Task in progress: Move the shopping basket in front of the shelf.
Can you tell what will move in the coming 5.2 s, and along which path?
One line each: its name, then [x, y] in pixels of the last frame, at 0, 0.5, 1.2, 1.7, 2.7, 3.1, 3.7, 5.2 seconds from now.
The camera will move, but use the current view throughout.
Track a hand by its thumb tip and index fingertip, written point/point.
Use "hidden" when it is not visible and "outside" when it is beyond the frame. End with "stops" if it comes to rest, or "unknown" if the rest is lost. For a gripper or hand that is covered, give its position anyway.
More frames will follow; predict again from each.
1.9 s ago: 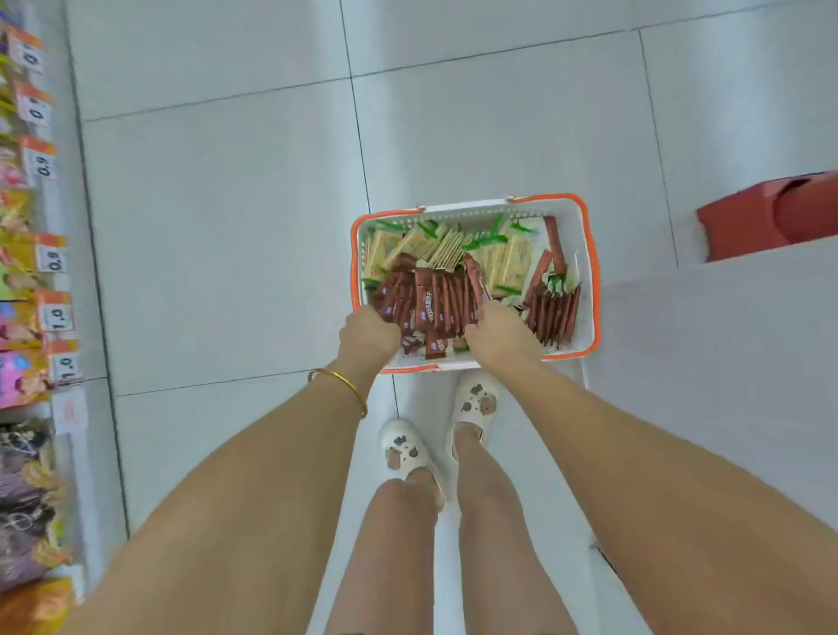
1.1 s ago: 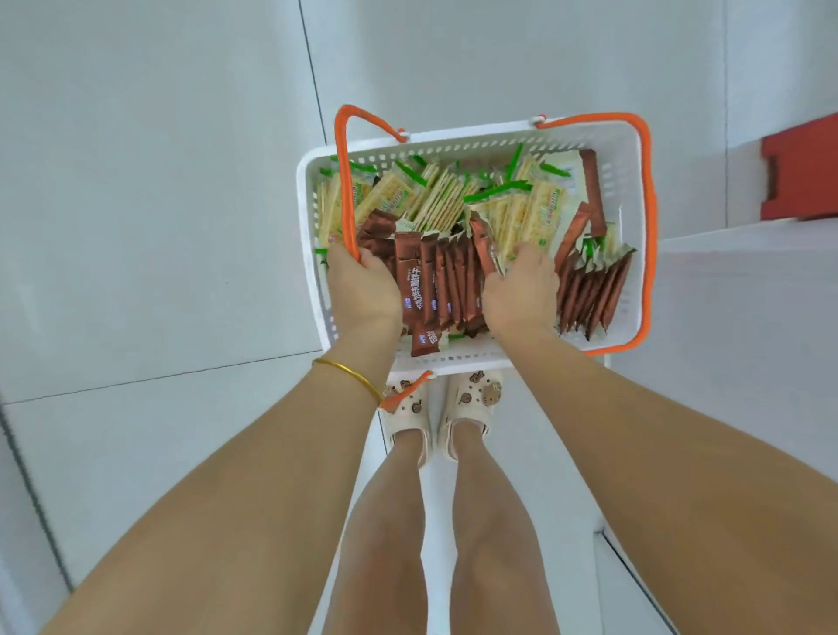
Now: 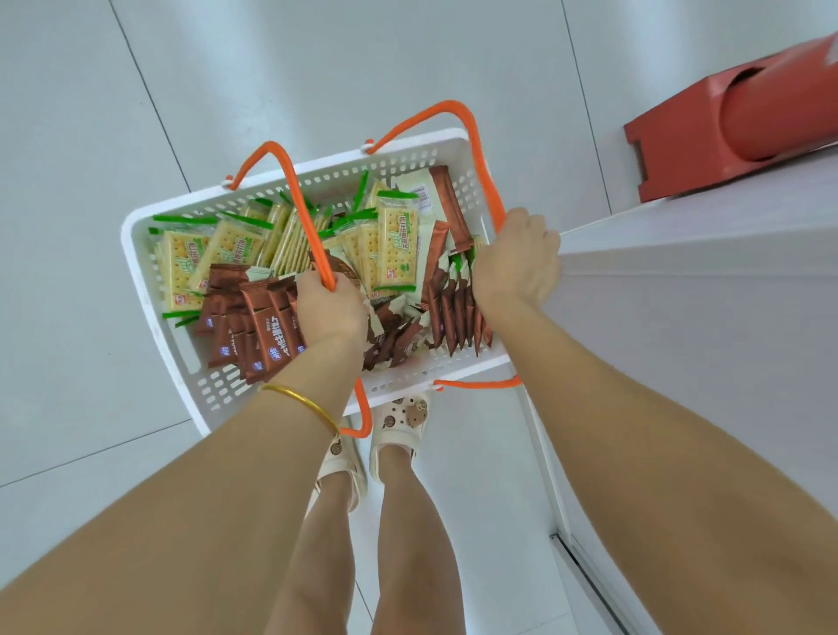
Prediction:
white shopping basket with orange handles: [327, 281] [308, 288] outside hidden hidden hidden hidden hidden
left hand: [334, 273]/[341, 276] [286, 269]/[325, 295] outside unknown
right hand: [504, 239]/[508, 222] [297, 305]/[295, 311] outside unknown

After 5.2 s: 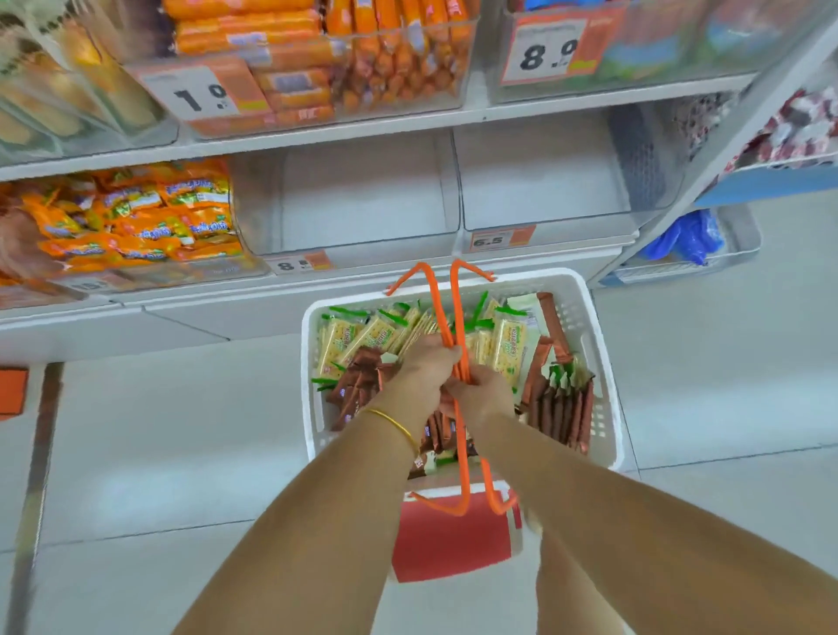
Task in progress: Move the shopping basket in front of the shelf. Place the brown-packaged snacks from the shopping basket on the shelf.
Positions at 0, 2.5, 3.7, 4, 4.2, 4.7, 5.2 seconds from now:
white shopping basket with orange handles: [458, 382] [449, 394] [433, 387] stops
clear plastic bin with 8.8 price tag: [356, 203] [356, 203] [349, 224] [348, 223] [350, 232] stops
clear plastic bin with 6.5 price tag: [557, 177] [557, 177] [562, 207] [560, 206] [558, 214] [616, 86] [616, 86]
left hand: [454, 350]/[467, 349] [383, 335]/[388, 315] [377, 270]/[393, 262] [375, 270]/[389, 263] [376, 283]/[390, 261] [355, 343]/[367, 334] [376, 357]/[385, 349]
right hand: [447, 379]/[441, 383] [500, 333]/[495, 307] [482, 259]/[478, 254] [477, 260]/[476, 251] [481, 276]/[477, 250] [404, 330]/[392, 318] [420, 346]/[411, 341]

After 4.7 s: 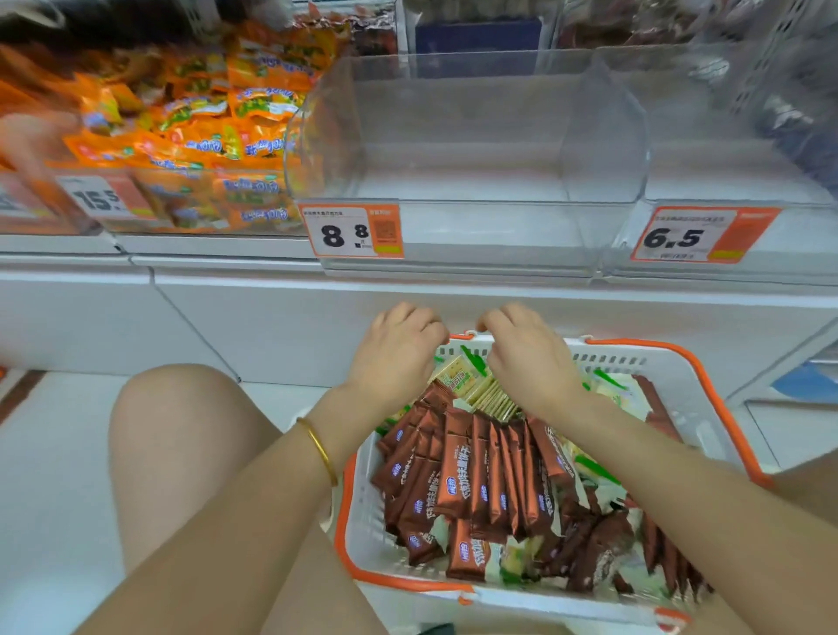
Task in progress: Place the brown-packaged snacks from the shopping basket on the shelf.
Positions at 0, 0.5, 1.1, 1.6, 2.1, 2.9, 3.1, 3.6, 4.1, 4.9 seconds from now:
brown chocolate wafer packet: [554, 456] [554, 456] [522, 427] [534, 376] [440, 225] [410, 146] [412, 150] [415, 150] [408, 143] [397, 140]
left hand: [417, 344]/[439, 338] [439, 393]/[454, 387] [477, 399]/[484, 387] [534, 428]/[526, 349] [418, 236]/[417, 215] [377, 145]/[371, 180] [383, 145]/[365, 182] [385, 144]/[378, 178] [403, 142]/[405, 151] [451, 382]/[461, 381]
right hand: [501, 340]/[483, 321] [516, 386]/[499, 379] [510, 451]/[525, 437] [523, 365]/[517, 369] [484, 213]/[488, 214] [408, 137]/[423, 120] [417, 140]/[428, 127] [415, 134]/[457, 124] [413, 115]/[434, 115] [506, 431]/[493, 410]

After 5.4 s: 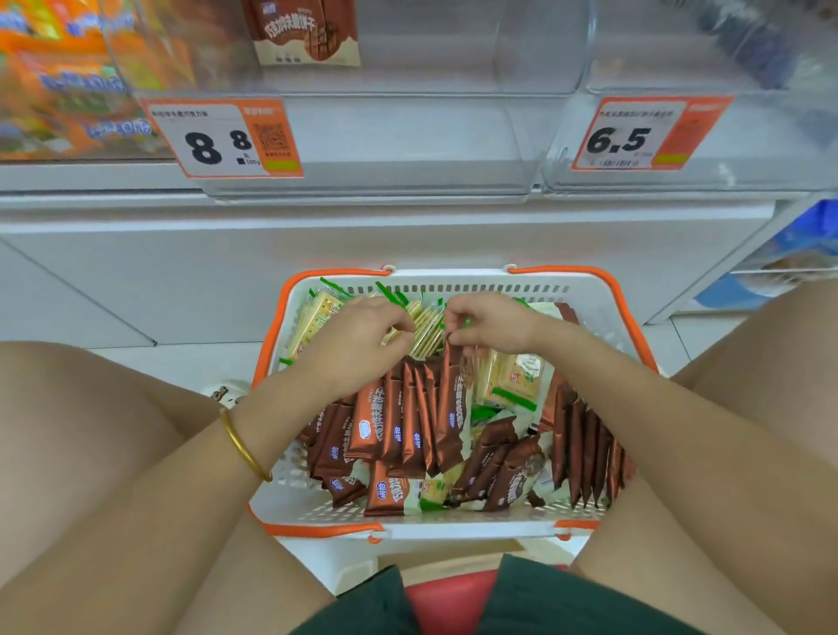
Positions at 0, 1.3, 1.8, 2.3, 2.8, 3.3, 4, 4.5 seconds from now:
brown chocolate wafer packet: [453, 399] [298, 6] [297, 31] [300, 31] [285, 18] [285, 18] [285, 18] hidden
brown chocolate wafer packet: hidden hidden hidden hidden [379, 365] [445, 414] [357, 235] outside
left hand: [413, 329]/[415, 323] [253, 29]/[274, 58] [238, 14]/[278, 77] [238, 12]/[279, 66] [266, 146]/[277, 140] [350, 281]/[360, 290] [368, 266]/[365, 264] outside
right hand: [453, 334]/[453, 332] [314, 17]/outside [313, 35]/[358, 2] [315, 32]/[369, 8] [329, 95]/[337, 52] [431, 381]/[420, 356] [372, 210]/[379, 200] outside

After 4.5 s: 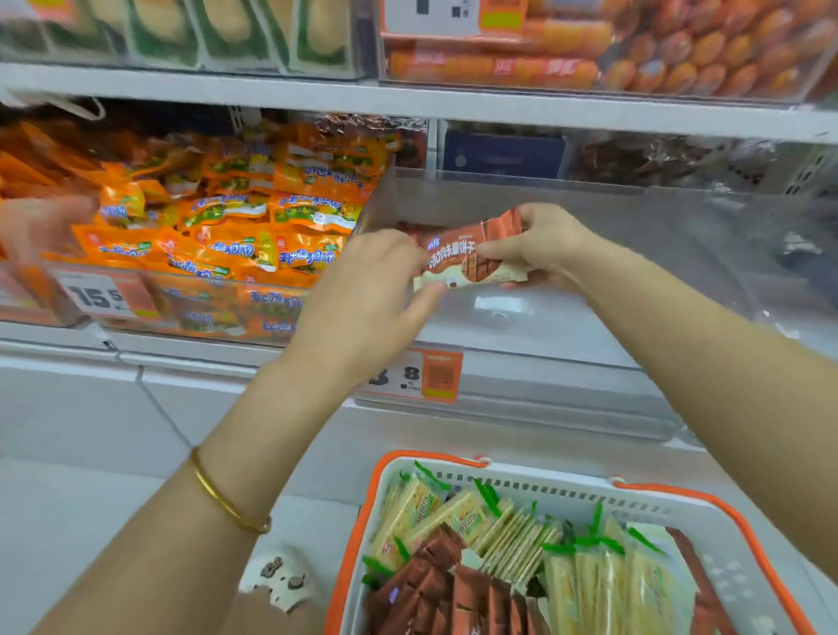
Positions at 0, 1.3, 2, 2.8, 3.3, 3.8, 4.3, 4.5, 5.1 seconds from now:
brown chocolate wafer packet: [469, 251] [437, 249] [437, 249] [437, 249] [437, 249] hidden hidden hidden hidden
brown chocolate wafer packet: hidden outside outside [522, 356] [437, 258] stops
left hand: [444, 275]/[422, 261] [454, 357]/[460, 342] [482, 538]/[487, 534] [462, 336]/[460, 299] [441, 298]/[417, 320] [434, 307]/[409, 324] [465, 383]/[470, 374] [488, 512]/[480, 508] [510, 539]/[512, 531]
right hand: [477, 251]/[489, 238] [502, 265]/[535, 244] outside/[533, 608] [536, 345]/[539, 322] [445, 253]/[465, 241] [444, 262]/[479, 242] [528, 294]/[557, 268] [540, 535]/[535, 523] outside/[557, 630]

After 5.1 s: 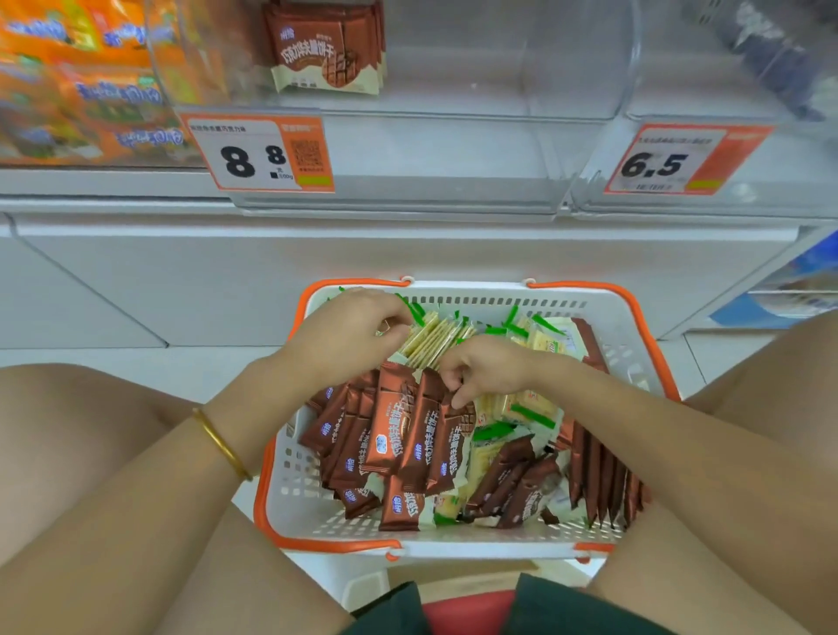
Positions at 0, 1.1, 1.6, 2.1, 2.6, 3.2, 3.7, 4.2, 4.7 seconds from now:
brown chocolate wafer packet: [453, 443] [336, 42] [317, 51] [324, 58] [324, 58] [324, 58] [324, 58] hidden hidden
brown chocolate wafer packet: [422, 432] [422, 432] [422, 432] [422, 432] [446, 446] [447, 452] [433, 326] outside [313, 50]
left hand: [408, 319]/[414, 317] [295, 53]/[300, 82] [278, 44]/[305, 98] [298, 81]/[315, 70] [389, 334]/[390, 337] [400, 336]/[405, 340] [421, 329]/[418, 308] outside [280, 51]/[284, 113]
right hand: [454, 408]/[458, 388] [340, 39]/[351, 16] [343, 55]/[360, 5] outside [437, 424]/[436, 384] [441, 431]/[447, 391] [451, 305]/[449, 288] outside [338, 61]/[360, 27]

